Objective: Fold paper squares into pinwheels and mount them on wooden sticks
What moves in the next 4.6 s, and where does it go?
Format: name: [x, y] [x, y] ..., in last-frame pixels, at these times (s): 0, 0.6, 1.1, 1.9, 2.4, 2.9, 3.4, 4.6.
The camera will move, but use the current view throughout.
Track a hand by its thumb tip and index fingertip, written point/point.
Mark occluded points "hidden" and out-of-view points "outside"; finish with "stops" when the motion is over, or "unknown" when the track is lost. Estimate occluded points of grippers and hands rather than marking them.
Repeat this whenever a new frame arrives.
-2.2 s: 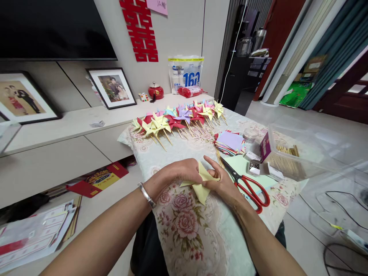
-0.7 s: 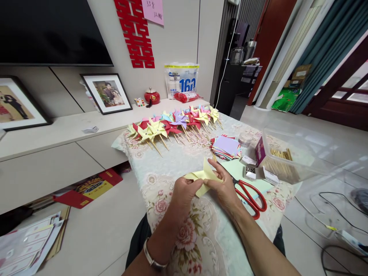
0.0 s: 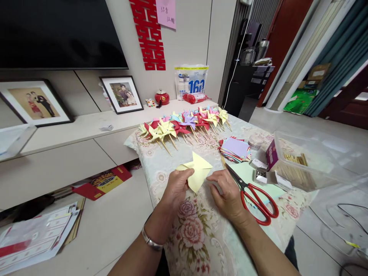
yellow paper pinwheel: [197, 170] [200, 173] [204, 176] [205, 178] [205, 178] [206, 184] [205, 195] [207, 192]
left hand: [197, 170]/[197, 168] [202, 175]/[200, 176] [206, 180]/[203, 181] [207, 181]/[202, 183] [207, 182]/[203, 183] [203, 185]/[205, 185] [200, 193]/[198, 191] [208, 193]/[202, 189]
right hand: [214, 183]/[207, 181] [207, 187]/[203, 190] [209, 183]/[211, 190] [211, 184]/[212, 190] [210, 183]/[212, 189] [218, 176]/[219, 163] [211, 183]/[213, 160] [209, 192]/[208, 166]

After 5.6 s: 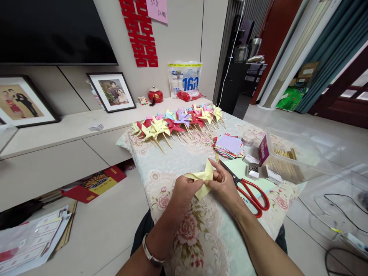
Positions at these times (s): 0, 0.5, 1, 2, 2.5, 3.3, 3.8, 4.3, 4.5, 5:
yellow paper pinwheel: [204, 179] [189, 171] [192, 172] [198, 174] [198, 176] [198, 172] [210, 173] stops
left hand: [207, 182]/[209, 179] [191, 170]/[191, 169] unknown
right hand: [205, 181]/[207, 159] [206, 180]/[201, 170] [201, 183]/[196, 185] [204, 179]/[205, 186] [205, 180]/[206, 186] [212, 170]/[212, 163] [212, 174]/[213, 157] [211, 178]/[211, 158] [211, 178]/[212, 158] [212, 177]/[212, 161]

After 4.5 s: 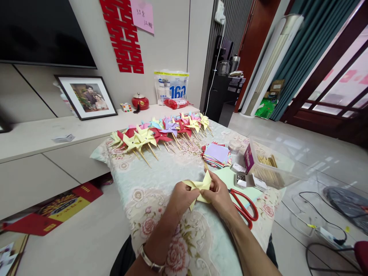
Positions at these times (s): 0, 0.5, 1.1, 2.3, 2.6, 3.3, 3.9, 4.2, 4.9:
yellow paper pinwheel: [201, 189] [198, 189] [195, 185] [196, 186] [196, 185] [196, 184] [196, 186] [196, 186] [185, 178]
left hand: [199, 192]/[199, 191] [199, 192]/[198, 190] [195, 186]/[196, 185] [196, 186]/[196, 186] [195, 187]/[195, 187] [194, 187]/[196, 187] [195, 187]/[197, 185] [195, 186]/[196, 186] [186, 176]/[185, 176]
right hand: [201, 192]/[201, 169] [202, 192]/[201, 173] [250, 178]/[247, 183] [247, 181]/[248, 190] [244, 179]/[240, 182] [243, 180]/[238, 185] [242, 181]/[239, 185] [241, 177]/[240, 183] [211, 176]/[208, 178]

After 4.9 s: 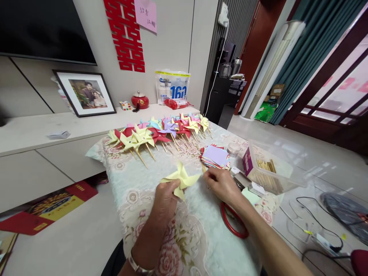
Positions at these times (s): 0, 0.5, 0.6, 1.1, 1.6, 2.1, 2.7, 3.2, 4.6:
left hand: [183, 179]/[182, 179] [178, 178]/[180, 178] [178, 178]/[181, 179] [180, 179]/[183, 180] [178, 179]/[181, 181] [179, 182]/[176, 184] [181, 183]/[179, 185] stops
right hand: [209, 179]/[206, 182] [181, 182]/[182, 186] [182, 181]/[182, 185] [186, 180]/[188, 180] [187, 177]/[190, 177] [195, 176]/[193, 178] [183, 181]/[182, 184] stops

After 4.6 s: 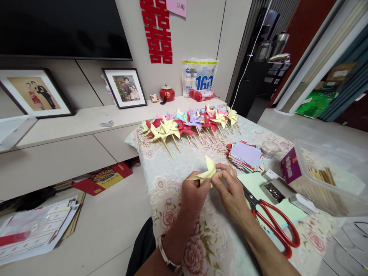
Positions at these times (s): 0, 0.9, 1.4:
right hand: [214, 177]/[212, 183] [212, 176]/[221, 157] [212, 176]/[218, 160]

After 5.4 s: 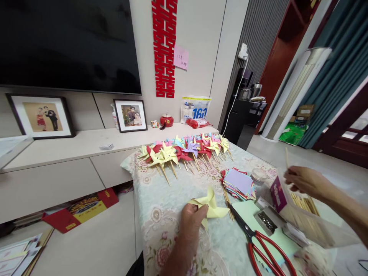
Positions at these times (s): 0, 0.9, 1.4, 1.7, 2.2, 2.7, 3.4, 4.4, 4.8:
yellow paper pinwheel: [209, 206] [206, 202] [215, 209] [223, 210] [211, 237] [210, 241] [215, 220] [212, 221] [213, 222]
wooden stick: hidden hidden [204, 216] [200, 211] [206, 203] [203, 210] [205, 206] [213, 211] [214, 212]
left hand: [210, 205]/[210, 200] [206, 203]/[201, 204] [216, 213]/[210, 214] [198, 200]/[206, 208] [192, 199]/[202, 214] [204, 201]/[202, 200] [207, 203]/[207, 202] [215, 210]/[213, 212] [215, 212]/[213, 214]

